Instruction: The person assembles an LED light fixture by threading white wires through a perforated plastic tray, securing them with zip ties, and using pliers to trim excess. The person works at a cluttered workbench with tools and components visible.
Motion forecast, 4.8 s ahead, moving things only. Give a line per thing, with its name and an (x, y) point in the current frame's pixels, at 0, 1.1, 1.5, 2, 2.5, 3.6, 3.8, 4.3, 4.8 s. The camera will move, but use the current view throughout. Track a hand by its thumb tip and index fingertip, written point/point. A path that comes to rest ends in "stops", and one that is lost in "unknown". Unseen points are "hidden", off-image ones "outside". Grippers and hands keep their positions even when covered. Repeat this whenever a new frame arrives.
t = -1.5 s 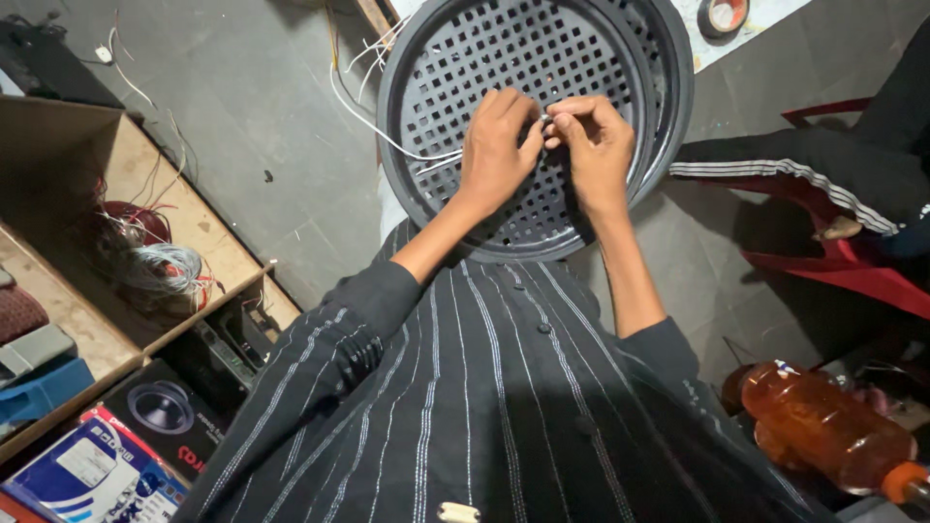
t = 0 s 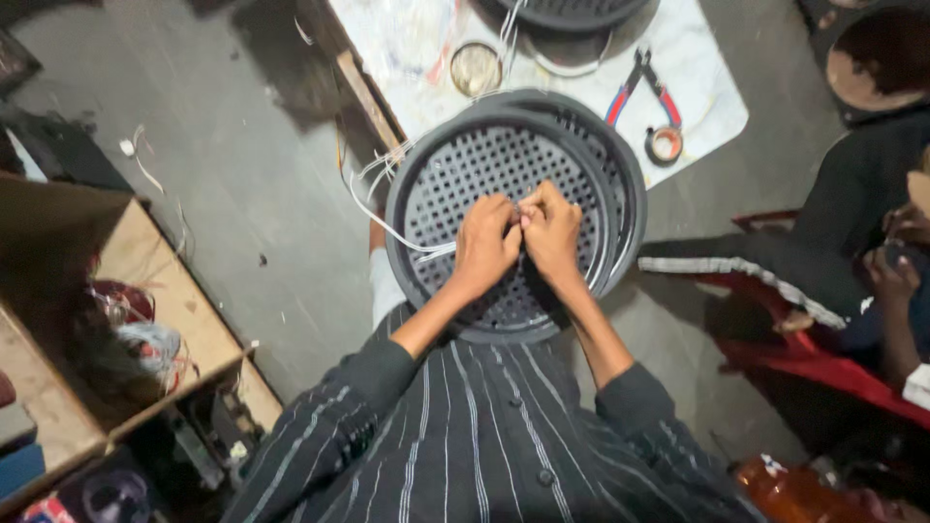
black perforated round tray: (501, 221) (501, 221) (501, 221) (501, 221) (501, 221) (503, 208) (513, 200) (526, 201) (517, 215)
red and blue pliers: (642, 87) (660, 164) (524, 281) (515, 274) (518, 274) (611, 105) (632, 92) stops
white wire with LED: (439, 250) (465, 256) (459, 275) (459, 275) (459, 275) (465, 237) (473, 228) (474, 231) (470, 235)
white zip tie: (519, 214) (526, 227) (533, 239) (534, 245) (537, 248) hidden hidden hidden hidden
left hand: (518, 225)/(510, 222) (521, 226)/(521, 211) (535, 240)/(537, 233) (536, 249)/(537, 241) (541, 250)/(538, 244) (458, 245)/(452, 230) stops
right hand: (528, 206)/(526, 208) (644, 188)/(690, 166) (513, 295)/(543, 280) (497, 286)/(537, 271) (500, 282)/(532, 273) (596, 109)/(597, 102) (514, 207)/(512, 201) (505, 226)/(504, 219) (499, 234)/(498, 226)

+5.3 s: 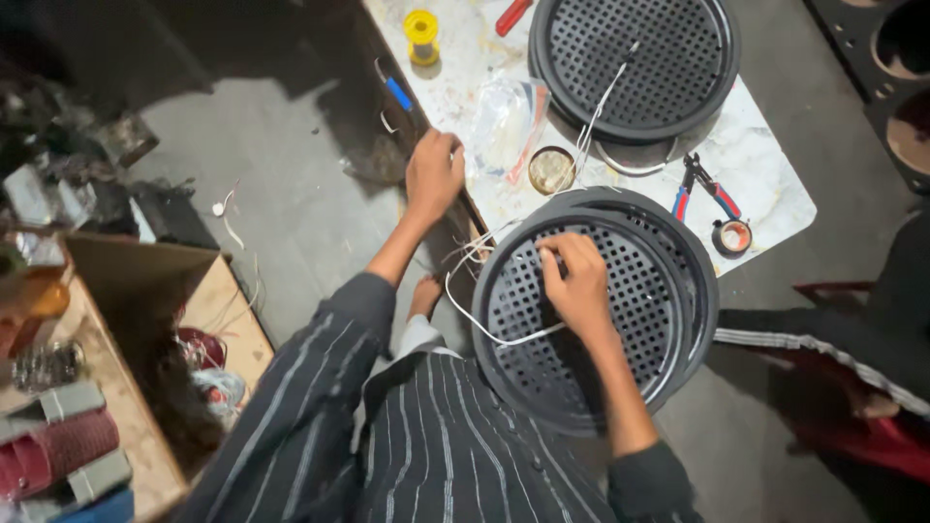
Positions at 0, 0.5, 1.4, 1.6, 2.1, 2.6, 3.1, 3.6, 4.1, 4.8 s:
black perforated round tray: (581, 312) (581, 312) (587, 300) stops
white zip tie: (532, 250) (568, 202) (535, 370) (534, 366) (529, 360) (528, 357) (562, 350) (564, 345) (563, 342) (555, 342)
left hand: (460, 149)/(457, 147) (458, 118)/(454, 113) (486, 286)/(472, 292) (485, 298)/(472, 298) (488, 307)/(493, 296) (506, 295)/(501, 269) (502, 272)/(494, 280) (506, 281)/(513, 285) (505, 266)/(534, 287) (505, 273)/(527, 283)
right hand: (546, 252)/(544, 247) (585, 201)/(584, 196) (550, 398)/(550, 390) (551, 390)/(551, 384) (550, 386)/(549, 381) (549, 382)/(548, 377) (581, 373)/(580, 369) (581, 369)/(578, 365) (578, 363)/(576, 361) (572, 363)/(570, 358)

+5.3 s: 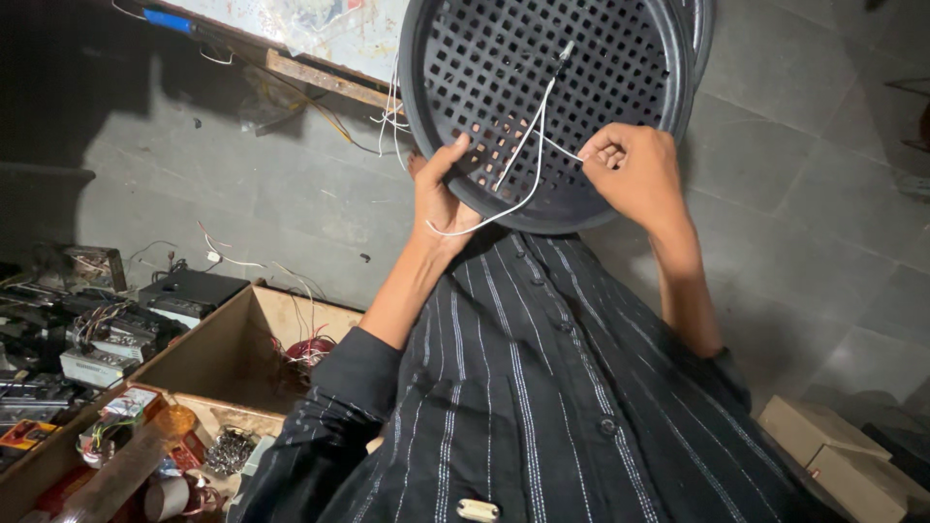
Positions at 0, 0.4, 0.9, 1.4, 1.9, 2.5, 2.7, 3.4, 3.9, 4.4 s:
black perforated round tray: (545, 81) (566, 84) (571, 99) stops
white zip tie: (561, 148) (545, 137) (549, 143) (564, 145) (564, 150) (561, 155) (555, 153) (559, 138) stops
left hand: (461, 140)/(490, 129) (484, 160)/(478, 143) (520, 134)/(524, 114) (528, 131)/(529, 119) (534, 134)/(520, 125) (530, 139)/(521, 130) (538, 133)/(529, 122) (546, 130)/(543, 124) (550, 135)/(554, 125) (550, 135)/(552, 128)
right hand: (593, 160)/(589, 156) (582, 147)/(580, 143) (571, 161)/(570, 148) (588, 150)/(590, 145) (589, 155)/(590, 158) (583, 155)/(578, 172) (573, 146)/(575, 148) (567, 140)/(578, 132) stops

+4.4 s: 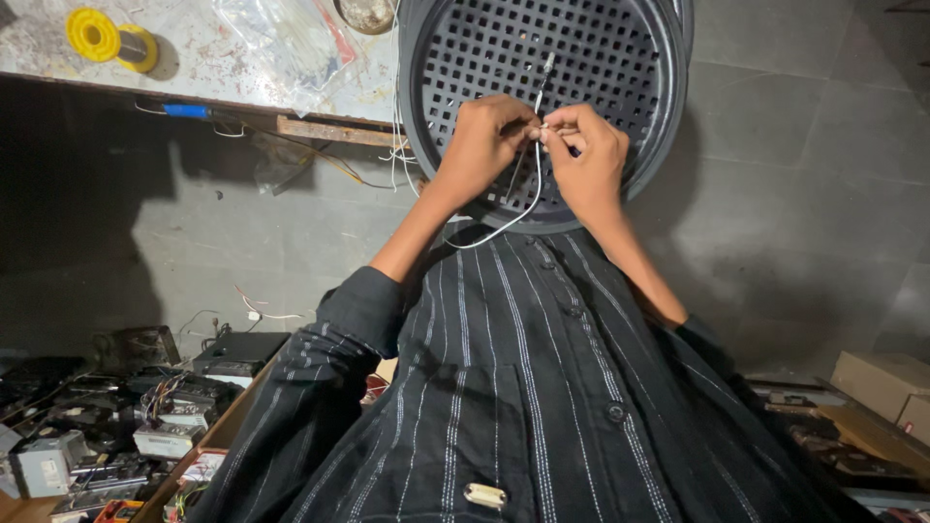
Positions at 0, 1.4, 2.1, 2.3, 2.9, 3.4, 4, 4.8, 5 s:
white wire with LED: (538, 166) (501, 178) (512, 148) (513, 143) (514, 135) (512, 142) (512, 134) (498, 114) (497, 118)
white zip tie: (539, 131) (518, 126) (505, 120) (508, 119) (519, 114) (513, 121) (513, 118) (515, 109) (513, 109)
left hand: (531, 129)/(531, 121) (507, 134)/(500, 121) (504, 133)/(495, 130) (508, 135)/(496, 132) (515, 132)/(505, 130) (513, 133)/(501, 132) (513, 136)/(504, 134) (497, 125)/(481, 122) (501, 121)/(485, 113)
right hand: (547, 129)/(551, 121) (533, 125)/(538, 118) (505, 96)/(504, 95) (510, 98)/(515, 98) (531, 100)/(531, 96) (510, 90)/(510, 87) (494, 70)/(493, 67) outside outside

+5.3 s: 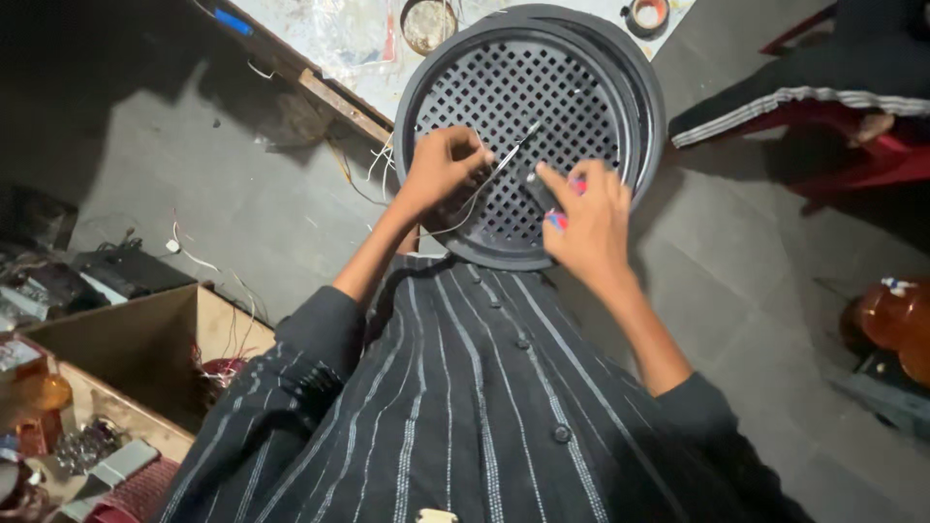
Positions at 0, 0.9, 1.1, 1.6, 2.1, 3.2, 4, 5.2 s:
red and blue pliers: (549, 199) (509, 200) (511, 199) (507, 200) (510, 198) (623, 3) outside outside
white wire with LED: (482, 189) (482, 189) (482, 189) (482, 189) (482, 189) (460, 235) (446, 261) (370, 163)
white zip tie: (490, 157) (492, 146) (492, 146) (487, 146) (469, 136) (546, 186) stops
left hand: (491, 156)/(481, 158) (500, 152)/(490, 157) (498, 151)/(489, 157) (494, 150)/(486, 155) (469, 122)/(453, 118) (516, 180)/(510, 149) (521, 194)/(514, 166) (324, 77)/(318, 63)
right hand: (552, 215)/(543, 165) (520, 226)/(515, 174) (524, 225)/(517, 179) (516, 223)/(509, 170) (522, 218)/(521, 169) (620, 36)/outside (580, 5)/outside (343, 19)/(348, 19)

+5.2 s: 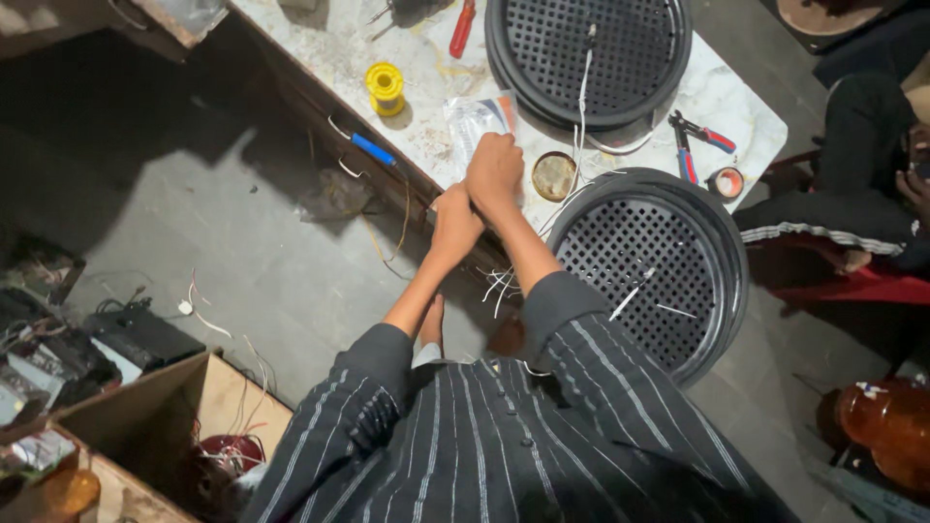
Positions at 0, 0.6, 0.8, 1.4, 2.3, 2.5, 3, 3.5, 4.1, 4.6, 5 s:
white wire with LED: (618, 311) (618, 311) (618, 311) (618, 311) (626, 345) (619, 343) (605, 344) (596, 340) (594, 338) (590, 336) (586, 334)
white zip tie: hidden hidden hidden (633, 347) (615, 370) (613, 369) (601, 363) (589, 360) (585, 357) stops
left hand: (482, 202)/(478, 189) (472, 202)/(472, 196) (470, 198)/(470, 191) (517, 309)/(507, 328) (570, 372)/(549, 359) (570, 371)/(556, 370) (556, 360)/(550, 357) (553, 356)/(545, 360) (557, 356)/(555, 347) (555, 356)/(554, 349) (551, 349)/(542, 350)
right hand: (490, 150)/(491, 149) (491, 167)/(502, 159) (492, 154)/(504, 148) (645, 349)/(633, 340) (622, 374)/(617, 367) (623, 371)/(617, 365) (613, 366)/(607, 364) (597, 363)/(603, 365) stops

